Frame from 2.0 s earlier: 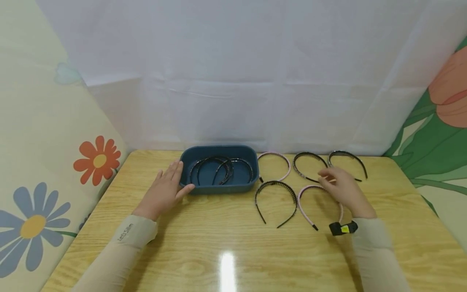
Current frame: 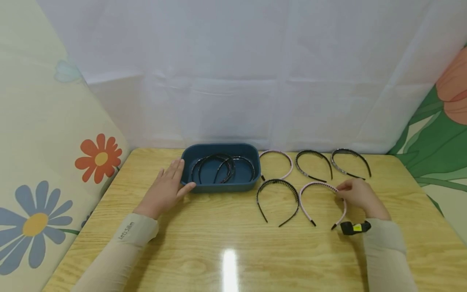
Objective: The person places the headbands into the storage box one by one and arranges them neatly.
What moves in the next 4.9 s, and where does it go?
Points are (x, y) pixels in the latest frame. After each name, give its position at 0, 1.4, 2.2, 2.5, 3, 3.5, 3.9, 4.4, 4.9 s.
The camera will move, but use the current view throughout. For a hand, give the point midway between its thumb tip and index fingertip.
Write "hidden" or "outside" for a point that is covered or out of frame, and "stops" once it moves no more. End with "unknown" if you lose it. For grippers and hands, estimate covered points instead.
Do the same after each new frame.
pink headband: (323, 204) (309, 187) (292, 180) (285, 176) (271, 168) (262, 157) (249, 156) (239, 158) (236, 160)
right hand: (319, 191) (308, 178) (293, 170) (286, 165) (273, 158) (264, 151) (252, 150) (241, 151) (238, 151)

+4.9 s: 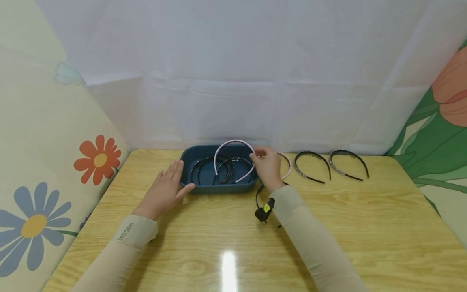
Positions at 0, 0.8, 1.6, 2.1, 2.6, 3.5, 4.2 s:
right hand: (237, 152) (234, 155) (242, 158) (255, 166) (268, 175) (274, 187) (275, 187)

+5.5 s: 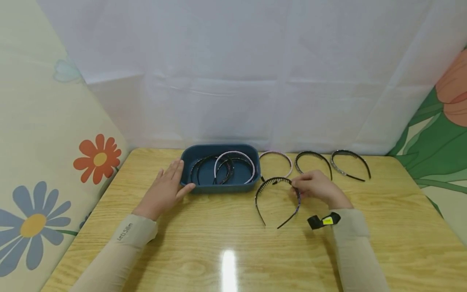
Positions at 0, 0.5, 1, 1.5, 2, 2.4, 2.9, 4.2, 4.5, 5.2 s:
black toothed headband: (277, 200) (280, 192) (282, 182) (279, 173) (269, 169) (261, 164) (245, 159) (219, 164) (217, 165) (213, 167)
right hand: (276, 183) (281, 176) (285, 168) (283, 164) (274, 165) (266, 163) (251, 159) (222, 160) (220, 162) (218, 164)

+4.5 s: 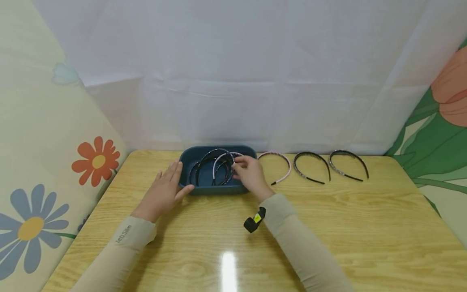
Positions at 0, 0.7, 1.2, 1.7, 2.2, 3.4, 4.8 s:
right hand: (219, 163) (216, 166) (218, 164) (225, 164) (252, 159) (333, 158) (353, 173)

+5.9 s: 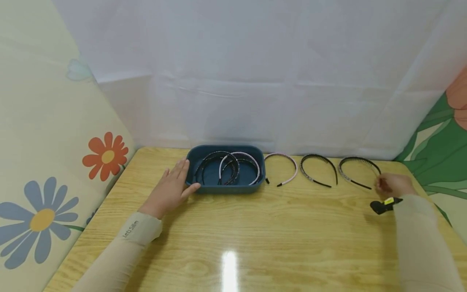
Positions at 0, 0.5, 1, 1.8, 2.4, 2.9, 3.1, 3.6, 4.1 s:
black headband with silver decoration: hidden (361, 173) (367, 167) (352, 160) (332, 152) (315, 149) (308, 148) (290, 144) (270, 144)

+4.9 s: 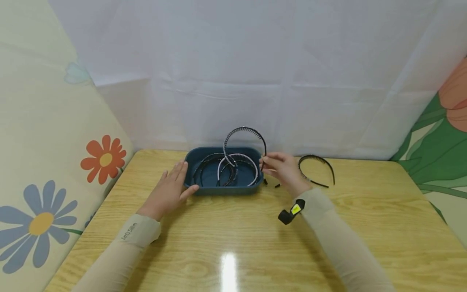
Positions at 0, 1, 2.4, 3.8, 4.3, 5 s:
black headband with silver decoration: (245, 148) (234, 158) (236, 167) stops
right hand: (248, 157) (238, 162) (239, 163) (306, 159) (321, 166) (321, 176)

